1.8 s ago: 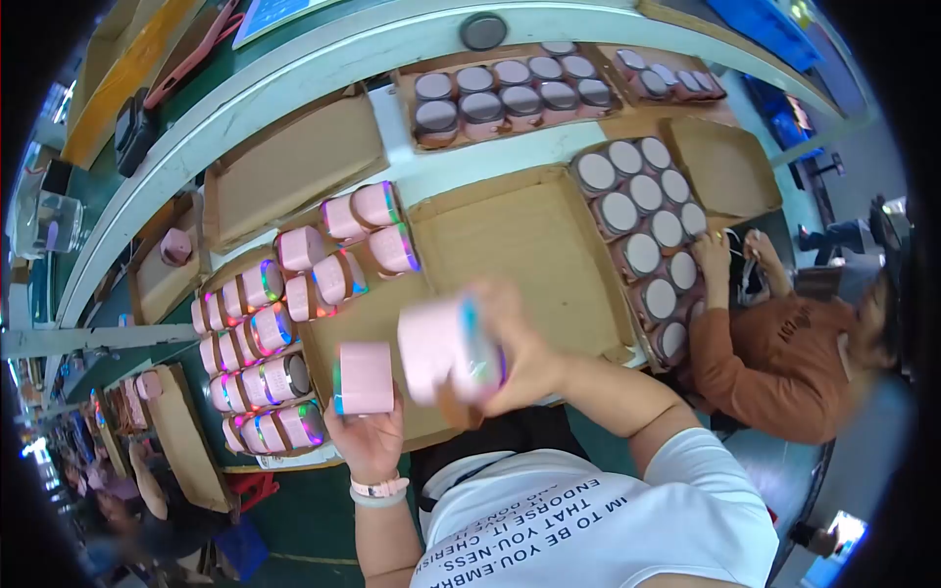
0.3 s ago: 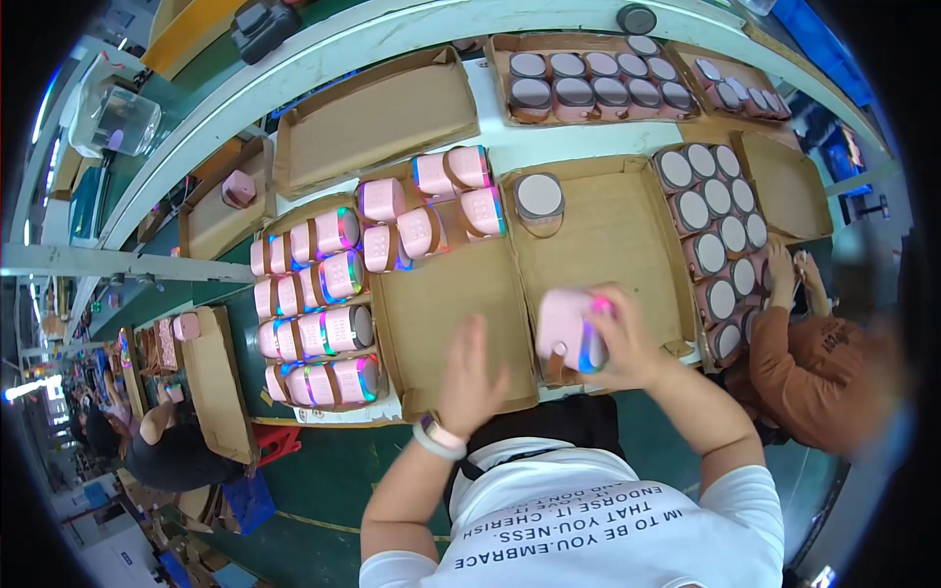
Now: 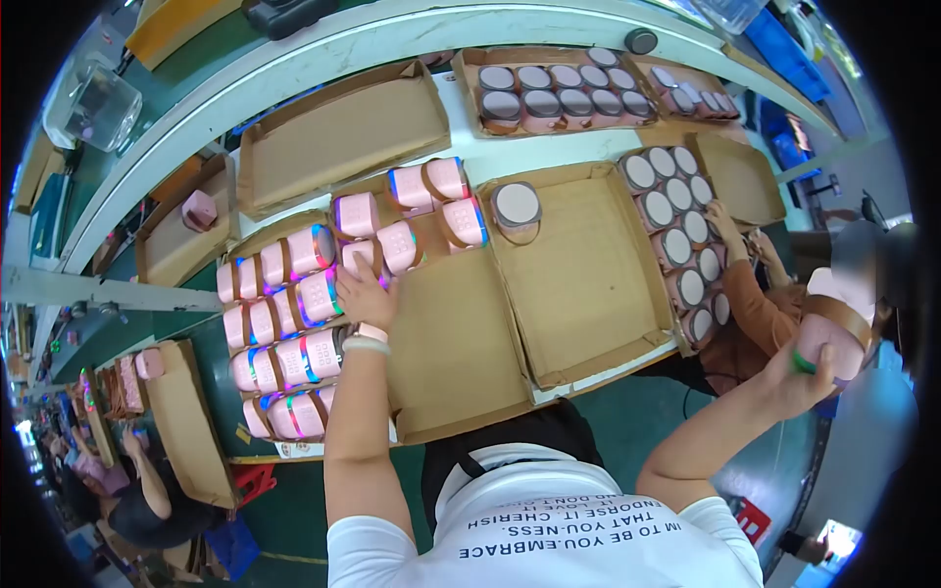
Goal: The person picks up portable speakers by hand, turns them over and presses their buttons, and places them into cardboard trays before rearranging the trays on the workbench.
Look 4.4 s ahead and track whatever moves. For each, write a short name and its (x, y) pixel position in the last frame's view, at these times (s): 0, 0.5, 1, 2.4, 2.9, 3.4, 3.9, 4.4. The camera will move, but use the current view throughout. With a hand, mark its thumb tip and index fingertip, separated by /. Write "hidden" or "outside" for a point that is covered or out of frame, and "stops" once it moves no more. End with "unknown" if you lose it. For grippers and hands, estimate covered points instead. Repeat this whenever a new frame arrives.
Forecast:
pink portable speaker with brown strap: (832, 326) (753, 338) (743, 356) (558, 198) stops
pink portable speaker with brown strap: (363, 263) (386, 286) (405, 371) (464, 373) (555, 356) (663, 369) (705, 379) (862, 294)
pink portable speaker with brown strap: (398, 245) (398, 245) (398, 245) (398, 245) (398, 245) (414, 240) (420, 304) (431, 374)
left hand: (391, 282)/(351, 252) (389, 309)/(388, 282) (396, 402)/(373, 352) (460, 398)/(440, 369) (551, 379)/(524, 331) (445, 258)/(400, 233) (418, 319)/(405, 289) (389, 381)/(417, 339)
right hand: (817, 340)/(849, 311) (707, 355)/(806, 365) (742, 403)/(798, 336) (525, 275)/(514, 227) (568, 361)/(535, 305) (663, 393)/(701, 363) (675, 408)/(716, 389) (850, 326)/(881, 296)

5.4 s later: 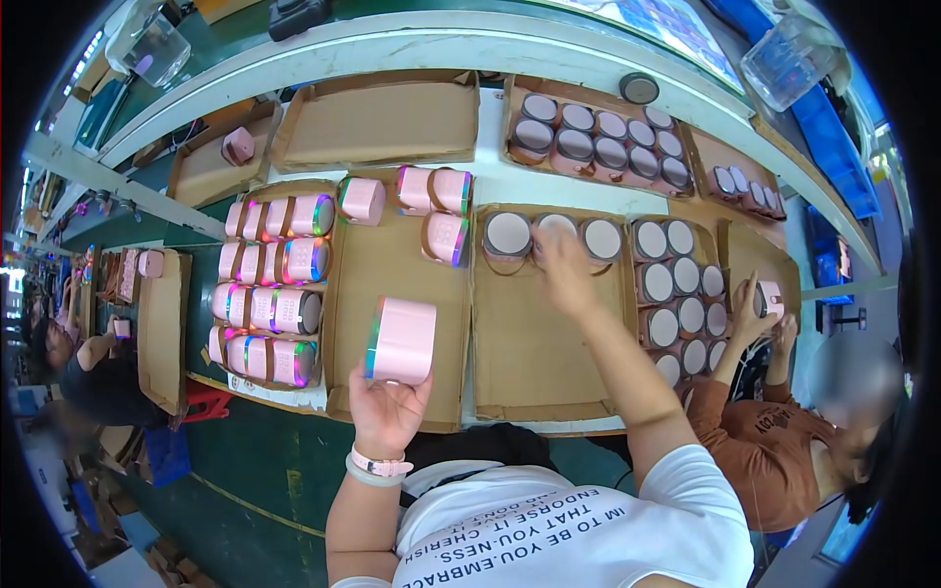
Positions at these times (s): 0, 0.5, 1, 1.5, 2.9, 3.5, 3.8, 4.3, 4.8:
pink portable speaker with brown strap: (401, 341) (477, 356) (547, 456) (549, 454) (512, 288) stops
pink portable speaker with brown strap: (445, 238) (445, 238) (448, 234) (397, 255) (346, 389) (500, 405) (524, 434) (534, 396) (747, 498)
pink portable speaker with brown strap: (362, 200) (362, 200) (362, 200) (362, 200) (362, 200) (362, 200) (372, 208) (376, 256) (289, 344)
left hand: (367, 357)/(396, 337) (477, 405)/(469, 358) (458, 265)/(433, 223) (357, 261)/(393, 248) (372, 421)/(318, 373) (349, 209)/(368, 182) (361, 215)/(383, 191) (353, 268)/(369, 251) (286, 392)/(277, 324)
right hand: (542, 276)/(538, 231) (496, 363)/(485, 317) (533, 473)/(583, 427) (543, 473)/(586, 447) (438, 353)/(433, 296) (512, 427)/(513, 372) (545, 453)/(539, 415) (498, 437)/(577, 393) outside/(772, 506)

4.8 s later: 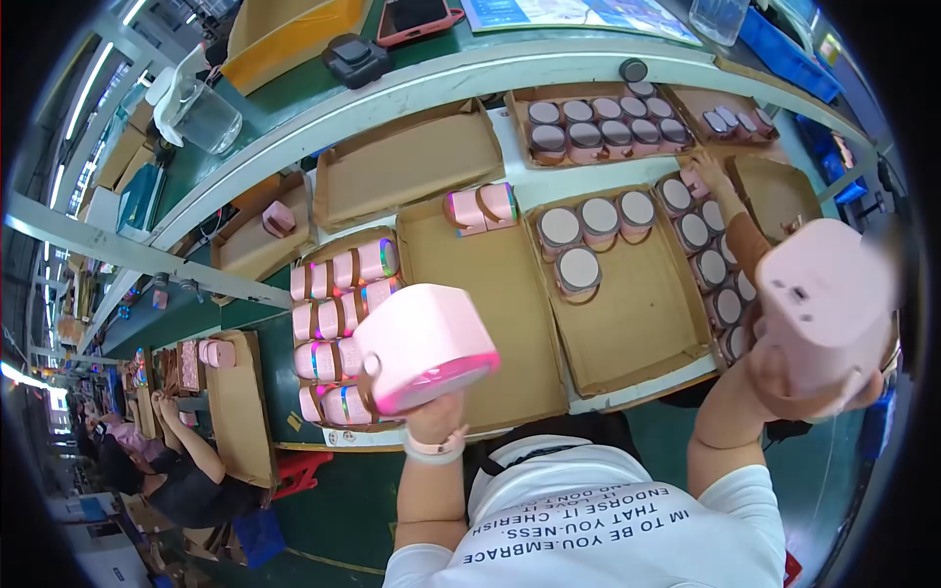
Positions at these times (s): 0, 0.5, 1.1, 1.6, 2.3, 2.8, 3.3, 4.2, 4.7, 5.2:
pink portable speaker with brown strap: (823, 306) (614, 375) (619, 259) stops
pink portable speaker with brown strap: (426, 347) (417, 354) (472, 390) (568, 351) (614, 398) (738, 282) (862, 324) (657, 333) (662, 249) (662, 249)
pink portable speaker with brown strap: (466, 209) (466, 209) (466, 209) (466, 209) (466, 232) (457, 342) (444, 353) (468, 415) (485, 395) (615, 326)
left hand: (433, 391)/(407, 334) (435, 388)/(390, 368) (494, 409)/(441, 381) (551, 388)/(543, 338) (459, 248)/(457, 217) (441, 344)/(435, 314) (409, 363)/(455, 332) (432, 431)/(446, 412) (458, 410)/(461, 388) (594, 367)/(597, 317)
right hand: (837, 401)/(842, 302) (624, 387)/(593, 358) (557, 334)/(543, 284) (574, 361)/(570, 313) (620, 404)/(636, 366) (712, 306)/(775, 278) (825, 345)/(888, 324) (662, 350)/(653, 338) (590, 323)/(578, 275) (611, 343)/(605, 310)

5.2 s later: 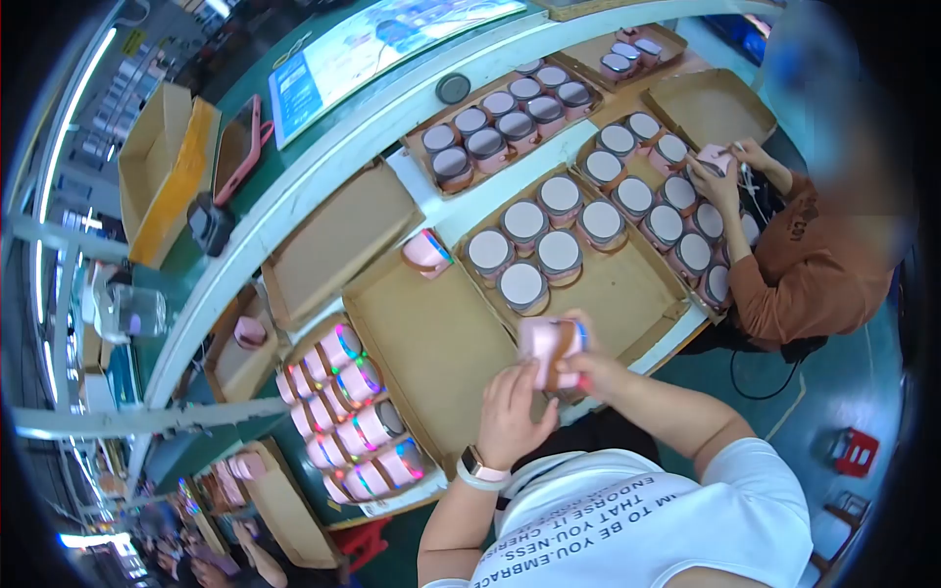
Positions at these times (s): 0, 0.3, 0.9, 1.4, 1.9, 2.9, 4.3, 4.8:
pink portable speaker with brown strap: (553, 353) (613, 376) (589, 402) (579, 427) (602, 400) (779, 233) (552, 325) (552, 325)
pink portable speaker with brown strap: (426, 251) (425, 251) (430, 307) (447, 321) (473, 378) (428, 383) (560, 393) (737, 290)
left hand: (547, 397)/(526, 355) (462, 258)/(421, 231) (462, 303)/(463, 285) (463, 345)/(432, 314) (484, 390)/(466, 367) (412, 433)/(428, 389) (431, 486)/(387, 490) (360, 496)/(343, 486)
right hand: (557, 368)/(548, 329) (603, 412)/(632, 358) (584, 438)/(611, 387) (579, 454)/(594, 406) (604, 434)/(623, 380) (727, 322)/(809, 241) (573, 396)/(541, 366) (701, 352)/(747, 269)

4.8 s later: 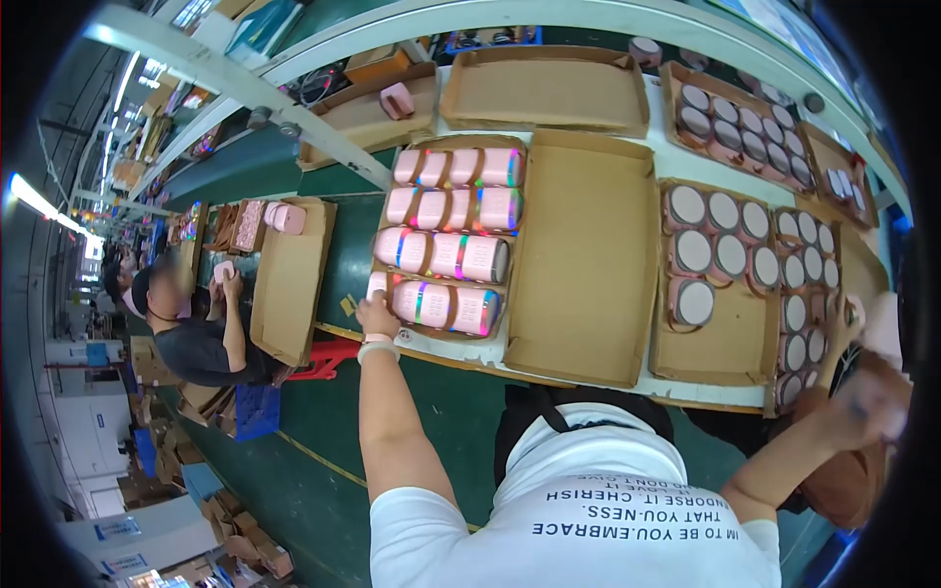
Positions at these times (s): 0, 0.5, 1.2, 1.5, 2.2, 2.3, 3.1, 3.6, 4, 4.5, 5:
pink portable speaker with brown strap: (882, 360) (767, 318) (710, 383) (723, 321) (726, 307) stops
pink portable speaker with brown strap: (379, 288) (348, 324) (492, 367) (534, 423) (571, 392) (580, 388) (836, 415) (843, 278) (717, 382) (756, 354) (767, 305)
pink portable speaker with brown strap: (407, 300) (407, 300) (407, 300) (407, 300) (407, 300) (407, 300) (361, 301) (456, 332) (537, 328) (539, 352) (585, 335)
left hand: (392, 315)/(383, 294) (337, 342)/(333, 319) (455, 400)/(479, 356) (501, 457)/(511, 396) (568, 444)/(559, 412) (522, 420)/(519, 388) (344, 319)/(365, 302) (443, 379)/(439, 325) (527, 371)/(511, 321) (524, 384)/(518, 353) (589, 368)/(554, 313)
right hand: (857, 377)/(887, 357) (775, 321)/(830, 306) (709, 408)/(715, 357) (725, 340)/(730, 297) (591, 394)/(578, 345) (583, 406)/(584, 356) (802, 407)/(864, 448) (804, 290)/(882, 309) (709, 408)/(719, 364) (751, 364)/(749, 327) (661, 341)/(682, 282)

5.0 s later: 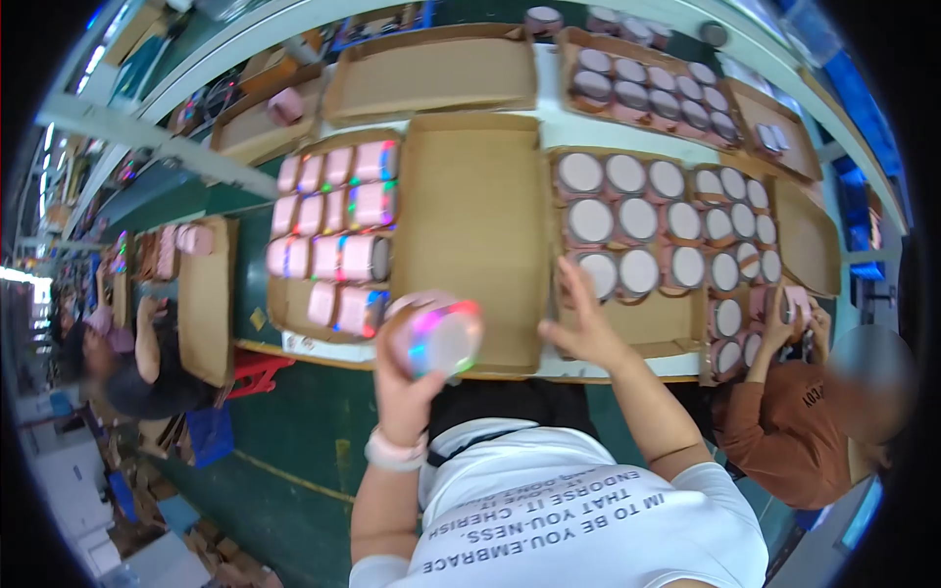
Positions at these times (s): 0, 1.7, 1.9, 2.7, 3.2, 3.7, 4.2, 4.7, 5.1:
pink portable speaker with brown strap: (434, 335) (866, 418) (676, 447) (657, 349) (857, 443) (693, 425) (628, 329) (629, 346) (629, 346)
pink portable speaker with brown strap: (324, 304) (299, 345) (333, 338) (365, 346) (361, 351) (371, 345) (375, 352) (425, 319) (472, 290)
left hand: (446, 369)/(405, 313) (272, 371)/(291, 342) (301, 362)/(324, 334) (331, 368)/(354, 341) (330, 369)/(351, 349) (338, 363)/(359, 343) (346, 364)/(371, 348) (433, 353)/(399, 309) (427, 356)/(411, 307)
right hand: (545, 326)/(561, 259) (763, 382)/(781, 344) (593, 459)/(603, 436) (631, 380)/(705, 349) (825, 487)/(869, 464) (837, 430)/(811, 402) (629, 351)/(630, 311) (482, 345)/(501, 279) (484, 299)/(482, 257)

